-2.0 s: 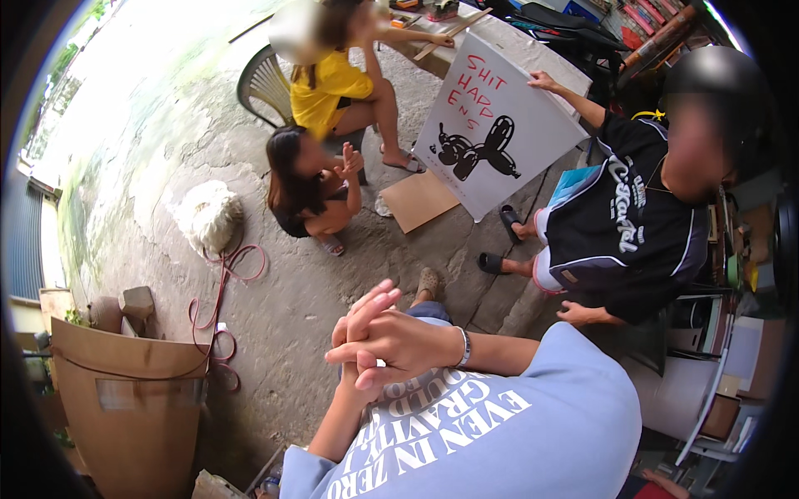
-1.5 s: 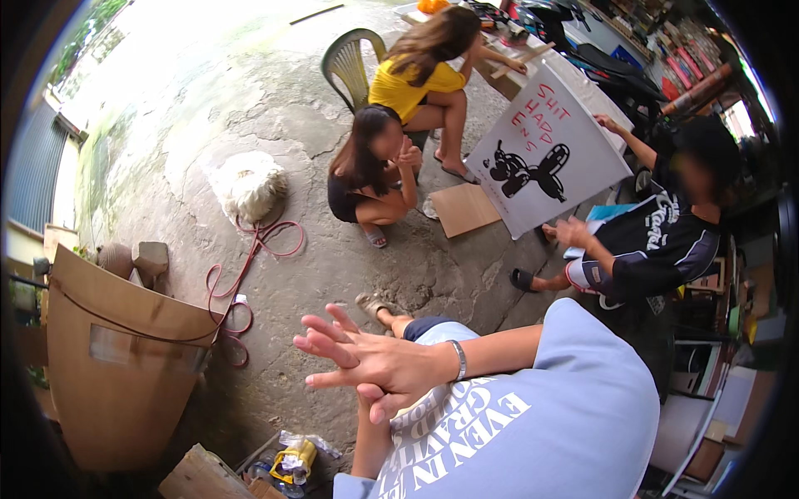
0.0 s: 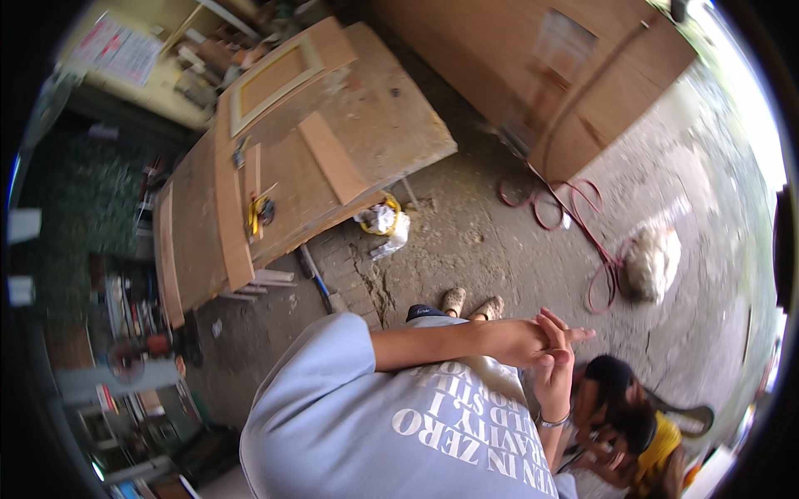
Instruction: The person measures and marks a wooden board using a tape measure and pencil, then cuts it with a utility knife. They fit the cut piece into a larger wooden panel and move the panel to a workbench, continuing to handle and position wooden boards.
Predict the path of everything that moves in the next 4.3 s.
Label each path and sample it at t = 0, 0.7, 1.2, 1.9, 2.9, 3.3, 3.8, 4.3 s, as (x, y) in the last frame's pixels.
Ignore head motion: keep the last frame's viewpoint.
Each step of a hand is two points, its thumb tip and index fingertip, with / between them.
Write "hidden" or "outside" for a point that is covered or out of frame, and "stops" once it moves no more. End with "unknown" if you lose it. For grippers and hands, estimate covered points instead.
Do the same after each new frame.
cream picture frame with gold trim: (275, 82) (275, 82) (275, 82) (275, 82) (271, 90) (263, 97) (294, 81) (510, 117)
large L-shaped plywood sheet: (231, 131) (231, 131) (225, 134) (217, 141) (241, 119) stops
left hand: (562, 365)/(586, 329) (269, 276)/(268, 281) (251, 285)/(258, 284) (255, 322)/(264, 324) (236, 141)/(242, 143) (220, 148)/(225, 145) (242, 180)/(251, 171) (378, 176)/(391, 168)
right hand: (548, 354)/(543, 319) (416, 267)/(417, 238) (300, 239)/(303, 221) (302, 165)/(309, 154) (336, 67)/(345, 75) (318, 83)/(327, 85) (326, 73)/(340, 78) (646, 188)/(637, 186)

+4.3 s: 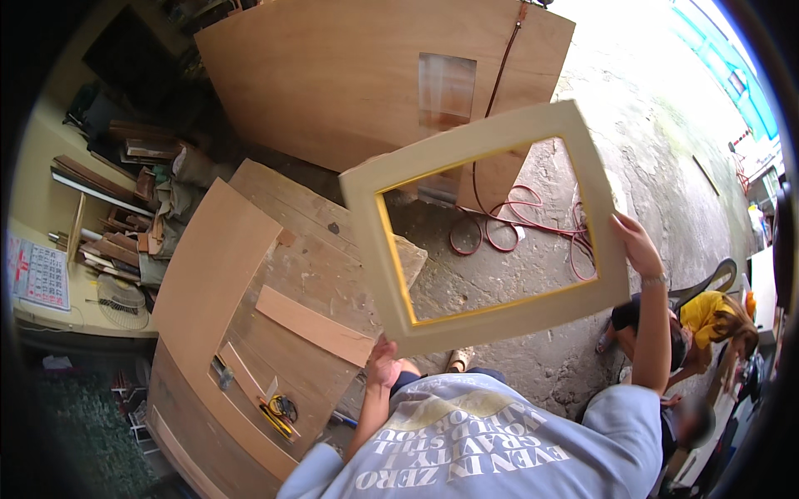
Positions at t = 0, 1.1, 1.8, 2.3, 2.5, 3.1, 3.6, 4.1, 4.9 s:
cream picture frame with gold trim: (487, 232) (434, 164) (359, 148) (358, 160) stops
short plywood strip: (315, 328) (315, 328) (315, 328) (315, 328) (311, 324) (312, 325) (306, 329) (270, 379) (254, 405)
yellow utility knife: (275, 418) (275, 418) (275, 418) (275, 418) (275, 418) (275, 418) (269, 416) (254, 440) (248, 436)
small white card: (271, 392) (271, 392) (271, 392) (271, 392) (271, 392) (271, 392) (271, 392) (271, 392) (276, 361)
left hand: (392, 343)/(395, 327) (384, 271)/(392, 271) (507, 313)/(511, 316) (531, 331)/(527, 333) (525, 390)/(526, 384) (406, 435)/(407, 432) (285, 418)/(276, 420) (264, 440)/(259, 443) (257, 431)/(245, 433)
right hand: (615, 217)/(603, 217) (462, 146)/(462, 144) (379, 146)/(379, 145) (324, 317)/(321, 294) (315, 335)/(316, 297) (313, 329)/(316, 295) (315, 314)/(318, 304) (286, 377)/(291, 363) (286, 359)/(287, 350)

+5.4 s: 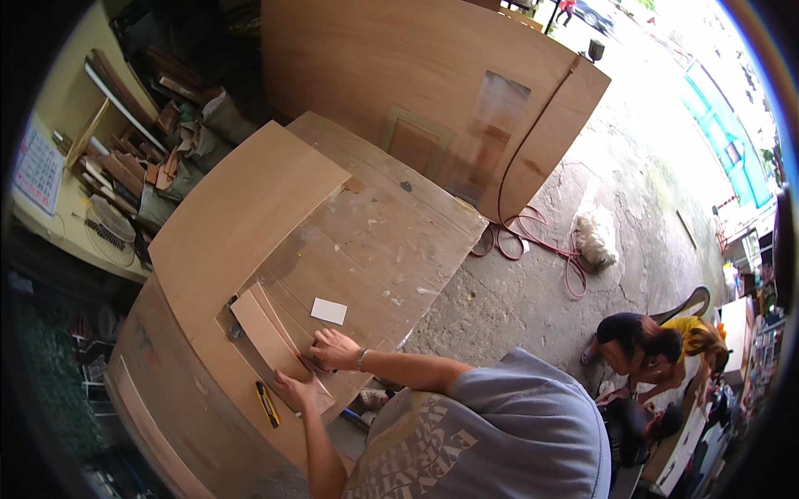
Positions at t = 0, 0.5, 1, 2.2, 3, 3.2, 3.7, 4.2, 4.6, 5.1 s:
short plywood strip: (275, 347) (295, 325) (299, 325) (294, 335) (291, 326) (285, 305) (291, 317) (232, 446) outside outside
short plywood strip: (282, 333) (282, 333) (282, 333) (291, 364) hidden hidden hidden hidden hidden hidden
yellow and black tape measure: (320, 362) (370, 287) (370, 287) (370, 287) (370, 287) (370, 287) hidden hidden hidden hidden
orange pencil: (307, 341) (315, 328) (323, 315) (295, 329) (293, 319) (293, 310) (291, 289) (215, 429) outside outside
bunch of metal scrapers: (235, 324) (235, 324) (235, 324) (246, 311) (241, 293) (238, 297) (287, 459) outside outside outside
left hand: (311, 373)/(274, 369) (306, 353)/(283, 350) (323, 389)/(314, 389) (260, 318)/(248, 322) (237, 300)/(237, 300) (240, 306)/(236, 309) (293, 464)/(296, 466) outside outside outside
right hand: (326, 361)/(314, 349) (339, 336)/(326, 330) (326, 326)/(326, 323) (295, 350)/(311, 325) (287, 344)/(314, 318) (293, 338)/(315, 308) (284, 312)/(291, 309) (228, 451)/(218, 437) outside outside

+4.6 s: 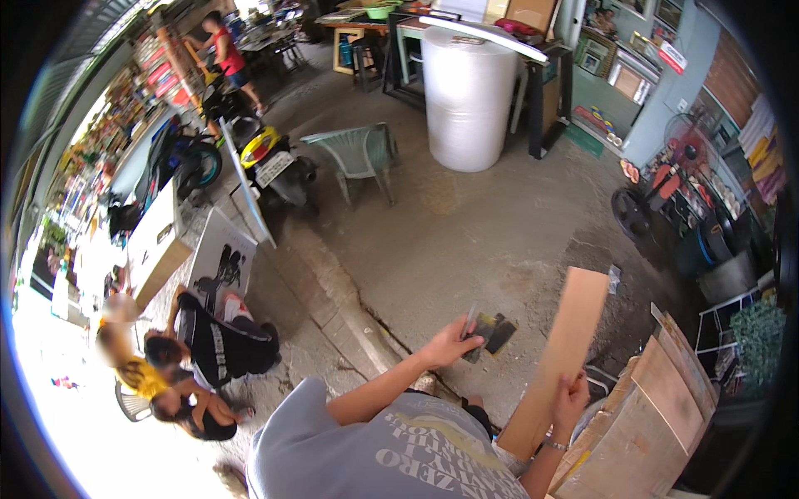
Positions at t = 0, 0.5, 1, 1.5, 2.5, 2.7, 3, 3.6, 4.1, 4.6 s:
short plywood strip: (558, 362) (551, 235) (514, 108) (519, 24) (494, 38) stops
orange pencil: (608, 425) (568, 235) (530, 109) (533, 24) (493, 32) (492, 33) (491, 32) hidden hidden hidden
bunch of metal scrapers: (488, 334) (490, 242) (467, 125) (457, 47) (489, 27) (491, 26) (491, 27) (492, 27) (492, 27) hidden
left hand: (483, 341)/(469, 336) (481, 249)/(471, 250) (462, 138)/(458, 138) (452, 60)/(449, 59) (487, 36)/(481, 37) (488, 36)/(481, 36) (482, 33)/(476, 36) (480, 29)/(475, 31) (463, 10)/(462, 10) (518, 23)/(522, 26)
right hand: (567, 377)/(569, 373) (559, 233)/(563, 240) (523, 108)/(527, 113) (524, 24)/(526, 28) (496, 34)/(494, 33) (494, 34)/(494, 34) (495, 34)/(495, 34) (509, 34)/(508, 33) (561, 73)/(561, 73) (530, 151)/(532, 160)

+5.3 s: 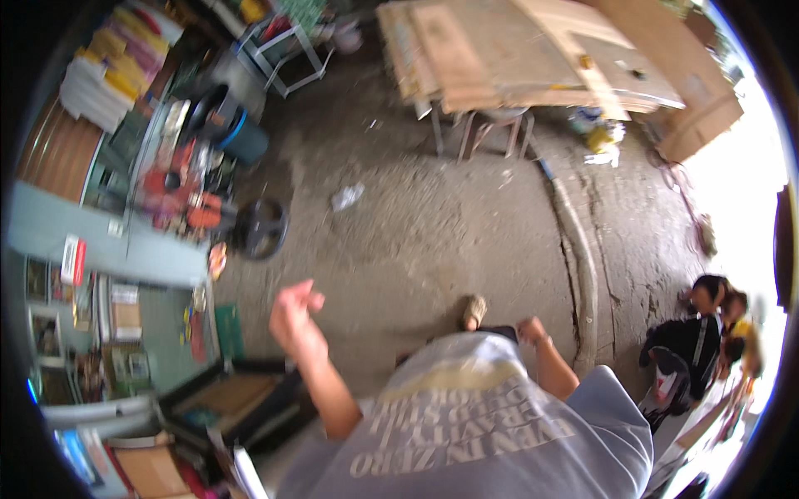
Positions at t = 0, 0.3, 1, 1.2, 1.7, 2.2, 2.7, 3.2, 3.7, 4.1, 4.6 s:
yellow utility knife: (584, 61) (584, 61) (584, 61) (584, 61) (584, 61) (584, 61) (584, 61) (580, 66) (614, 84) (635, 80) (635, 87)
wide plywood board: (449, 52) (449, 52) (457, 40) (457, 24) (612, 8) (705, 115) (690, 177) (715, 150) (730, 130) (727, 114) (710, 93)
left hand: (282, 293)/(305, 285) (300, 199)/(320, 199) (371, 77)/(376, 83) (381, 58)/(386, 65) (454, 63)/(458, 71) (578, 88)/(577, 92) (582, 69)/(573, 65) (577, 73)/(570, 69) (611, 86)/(609, 89) (632, 84)/(627, 80) (631, 92)/(627, 92)
right hand: (520, 327)/(521, 333) (513, 220)/(510, 225) (478, 94)/(473, 99) (489, 66)/(487, 68) (669, 103)/(669, 106) (710, 199)/(709, 207) (696, 236)/(695, 242) (730, 206)/(729, 213) (739, 168)/(738, 172) (734, 141)/(734, 145) (717, 106)/(718, 110)

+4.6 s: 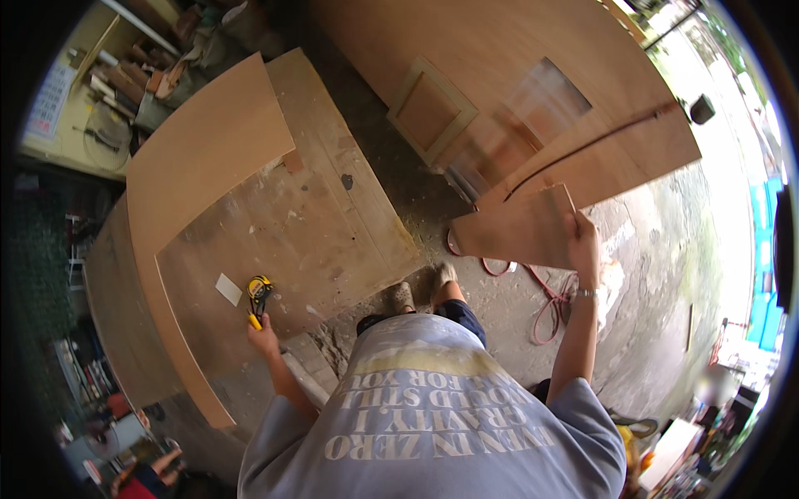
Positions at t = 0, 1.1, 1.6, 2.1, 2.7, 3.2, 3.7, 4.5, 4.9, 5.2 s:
yellow utility knife: (255, 321) (397, 384) (434, 463) outside outside outside outside outside outside outside
yellow and black tape measure: (258, 288) (392, 361) (425, 453) outside outside outside outside outside outside outside
small white card: (228, 289) (228, 289) (236, 265) (208, 379) (204, 479) outside outside outside stops
left hand: (265, 315)/(258, 319) (375, 379)/(383, 373) (418, 460)/(420, 454) (393, 498)/(392, 495) outside outside outside outside outside outside
right hand: (569, 214)/(572, 222) (315, 210)/(308, 206) (233, 256)/(234, 231) (201, 291)/(201, 264) (207, 466)/(203, 459) (238, 426)/(238, 418) outside outside outside outside

